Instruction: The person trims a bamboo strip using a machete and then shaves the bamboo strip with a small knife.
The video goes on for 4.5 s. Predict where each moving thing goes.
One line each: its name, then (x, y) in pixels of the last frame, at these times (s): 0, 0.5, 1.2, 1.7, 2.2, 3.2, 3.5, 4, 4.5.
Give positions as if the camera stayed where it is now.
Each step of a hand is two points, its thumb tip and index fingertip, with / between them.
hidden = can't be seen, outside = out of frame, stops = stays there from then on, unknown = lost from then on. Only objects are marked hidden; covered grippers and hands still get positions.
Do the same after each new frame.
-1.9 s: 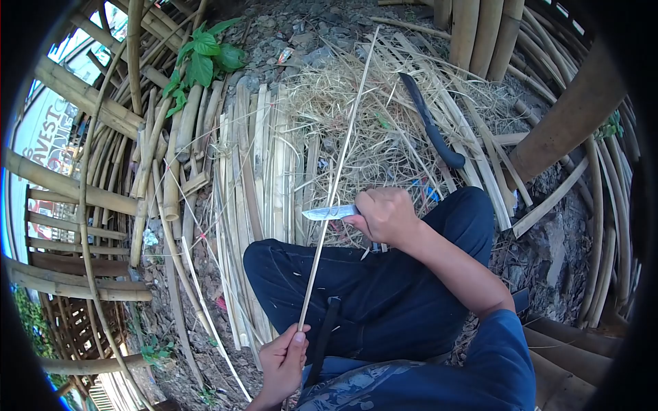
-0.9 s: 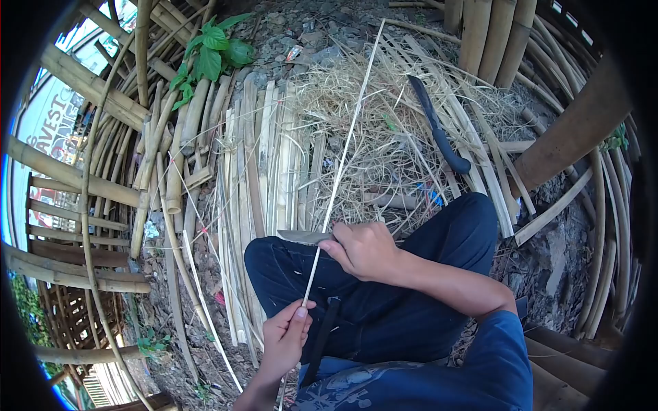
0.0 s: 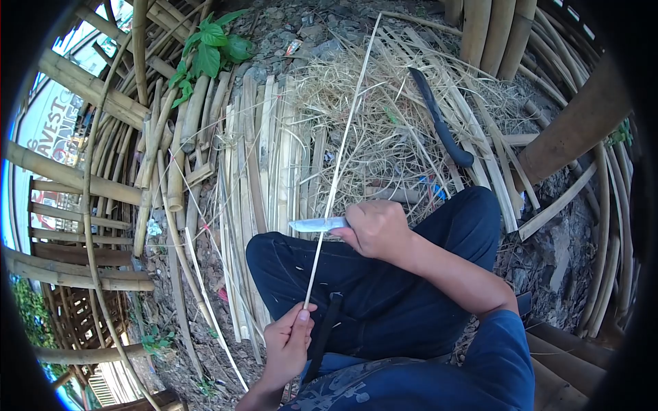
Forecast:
long thin bamboo strip: (334, 188) (329, 211) (332, 197) (335, 185) (339, 184) (336, 186) (338, 187) (337, 208) (351, 214)
small knife with blue handle: (332, 224) (357, 168) (323, 235) (324, 254) (336, 230) (326, 269) (343, 225) (358, 197) (384, 138)
left hand: (306, 314)/(317, 310) (290, 349)/(301, 346) (299, 320)/(315, 323) (313, 280)/(326, 290) (313, 291)/(326, 305) (311, 284)/(315, 308) (311, 292)/(314, 319) (301, 323)/(305, 347) (292, 357)/(293, 380)
right hand: (336, 232)/(365, 222) (357, 179)/(381, 180) (332, 238)/(349, 237) (325, 264)/(352, 248) (336, 243)/(365, 229) (328, 278)/(357, 256) (343, 235)/(368, 223) (356, 204)/(379, 198) (391, 149)/(400, 164)

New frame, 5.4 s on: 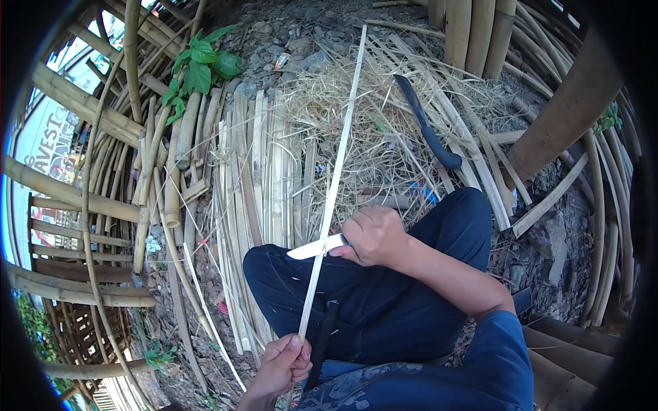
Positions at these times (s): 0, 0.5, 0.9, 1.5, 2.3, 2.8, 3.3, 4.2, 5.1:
long thin bamboo strip: (332, 195) (330, 210) (349, 226) (342, 201) (344, 207) (328, 232) (325, 234) (328, 247) (321, 254)
small knife with blue handle: (329, 244) (332, 244) (373, 156) (343, 212) (340, 225) (344, 202) (333, 236) (363, 176) (345, 186)
left hand: (294, 335)/(306, 357) (293, 350)/(304, 371) (295, 373)/(300, 390) (327, 267)/(336, 256) (329, 251)/(336, 260) (313, 280)/(323, 290) (309, 289)/(314, 290) (306, 319)/(312, 323) (313, 296)/(321, 297)
right hand: (330, 255)/(358, 235) (331, 254)/(360, 234) (374, 160)/(380, 174) (330, 219)/(328, 233) (338, 236)/(372, 221) (350, 204)/(372, 205) (333, 246)/(364, 229) (362, 186)/(384, 184) (351, 192)/(355, 202)

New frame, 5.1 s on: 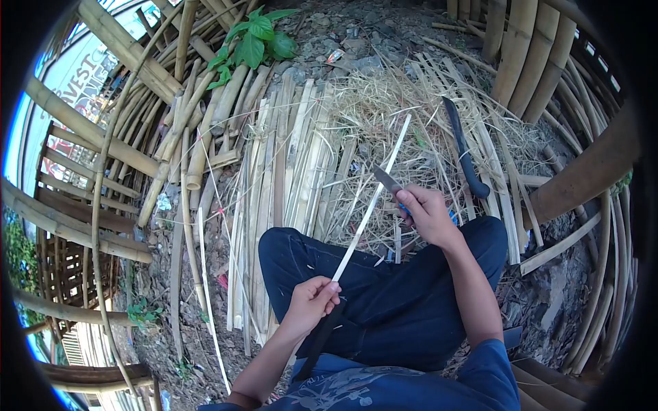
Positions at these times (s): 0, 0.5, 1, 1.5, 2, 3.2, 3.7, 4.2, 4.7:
long thin bamboo strip: (352, 247) (365, 216) (368, 219) (362, 231) (361, 234) (339, 240) (358, 238) (357, 241) (337, 257)
small knife with blue handle: (394, 187) (356, 232) (353, 259) (356, 250) (353, 252) (347, 251) (344, 263) (350, 255) (399, 183)
left hand: (335, 285)/(341, 288) (343, 269)/(351, 270) (342, 274)/(352, 277) (333, 281)/(340, 291) (334, 276)/(340, 292) (317, 285)/(324, 301) (330, 281)/(335, 303) (330, 281)/(332, 305) (314, 297)/(316, 319)
right hand: (398, 193)/(398, 204) (359, 235)/(368, 257) (353, 262)/(363, 280) (358, 249)/(369, 271) (357, 253)/(368, 271) (354, 248)/(364, 269) (349, 262)/(361, 278) (356, 252)/(366, 268) (403, 186)/(400, 208)

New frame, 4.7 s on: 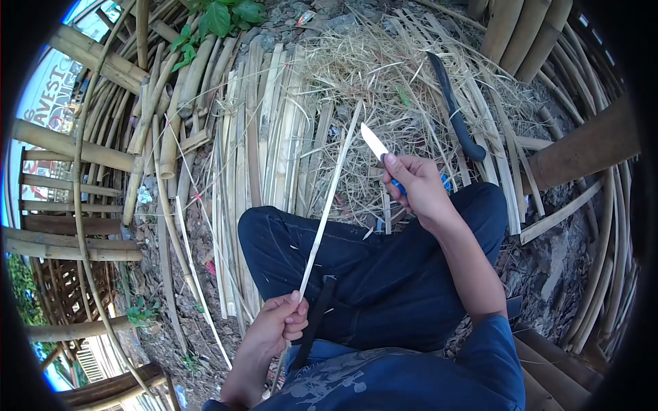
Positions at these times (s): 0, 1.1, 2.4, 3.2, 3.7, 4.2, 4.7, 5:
long thin bamboo strip: (317, 242) (312, 244) (339, 236) (294, 249) (318, 233) (322, 241) (349, 221) (343, 220)
small knife with blue handle: (381, 152) (362, 185) (335, 251) (413, 133) (328, 252) (391, 165) (342, 249) (351, 231)
left hand: (295, 290)/(300, 314) (286, 312)/(293, 329) (308, 294)/(314, 309) (274, 303)/(280, 320) (293, 300)/(300, 315) (292, 311)/(296, 323) (315, 300)/(319, 311) (312, 299)/(317, 309)
right hand: (387, 155)/(385, 182) (368, 188)/(373, 214) (340, 245)/(347, 256) (419, 137)/(413, 161) (337, 252)/(350, 271) (386, 178)/(390, 209) (340, 260)/(366, 247) (349, 241)/(376, 230)

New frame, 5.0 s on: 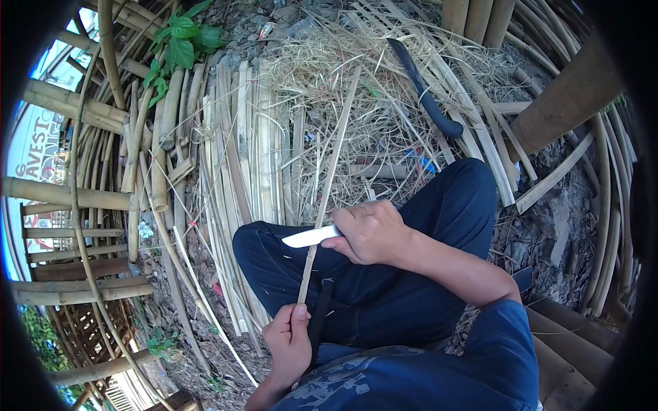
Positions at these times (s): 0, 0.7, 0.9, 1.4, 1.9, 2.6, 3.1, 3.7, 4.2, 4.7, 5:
long thin bamboo strip: (319, 224) (311, 240) (311, 243) (309, 246) (311, 224) (310, 229) (313, 234) (317, 252) (313, 238) stops
small knife with blue handle: (324, 234) (357, 144) (361, 134) (410, 101) (308, 247) (343, 170) (340, 184) (377, 124) (338, 184) (317, 236) (327, 219)
left hand: (300, 305)/(307, 314) (295, 324)/(302, 336) (293, 327)/(301, 339) (292, 331)/(300, 342) (297, 287)/(307, 303) (293, 300)/(303, 315) (294, 309)/(303, 323) (293, 330)/(301, 344) (293, 313)/(302, 328) stops
right hand: (322, 244)/(350, 228) (363, 147)/(382, 157) (366, 140)/(384, 151) (403, 107)/(408, 133) (309, 254)/(336, 243) (344, 182)/(367, 184) (339, 197)/(363, 197) (379, 132)/(388, 152) (336, 201)/(359, 202) (322, 238)/(349, 228) (324, 230)/(353, 220)

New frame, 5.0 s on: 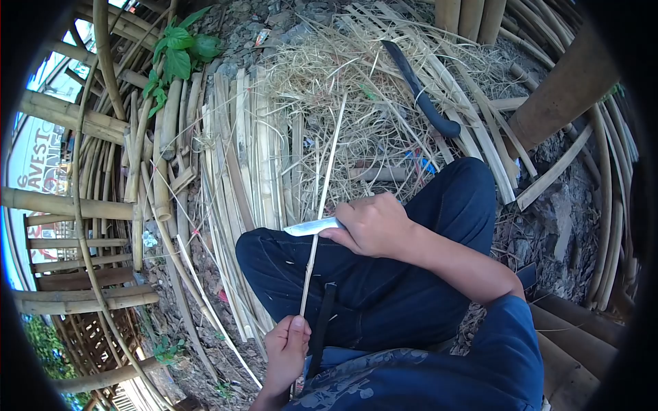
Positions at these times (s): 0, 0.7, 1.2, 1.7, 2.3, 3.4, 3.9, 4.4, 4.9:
long thin bamboo strip: (315, 241) (309, 247) (308, 252) (311, 251) (309, 251) (315, 225) (316, 231) (318, 237) (322, 250)
small knife with blue handle: (325, 224) (338, 185) (353, 148) (339, 184) (376, 128) (346, 176) (340, 183) (344, 171) (358, 135)
left hand: (297, 316)/(308, 332) (291, 322)/(301, 338) (289, 336)/(300, 352) (290, 332)/(300, 348) (291, 338)/(302, 354) (299, 299)/(313, 322) (303, 312)/(316, 334) (305, 330)/(317, 351) (303, 345)/(313, 364)
right hand: (323, 236)/(352, 224) (337, 193)/(364, 192) (358, 156)/(374, 171) (340, 190)/(364, 194) (374, 138)/(384, 158) (336, 195)/(365, 193) (338, 194)/(367, 186) (346, 176)/(373, 175) (360, 144)/(381, 151)

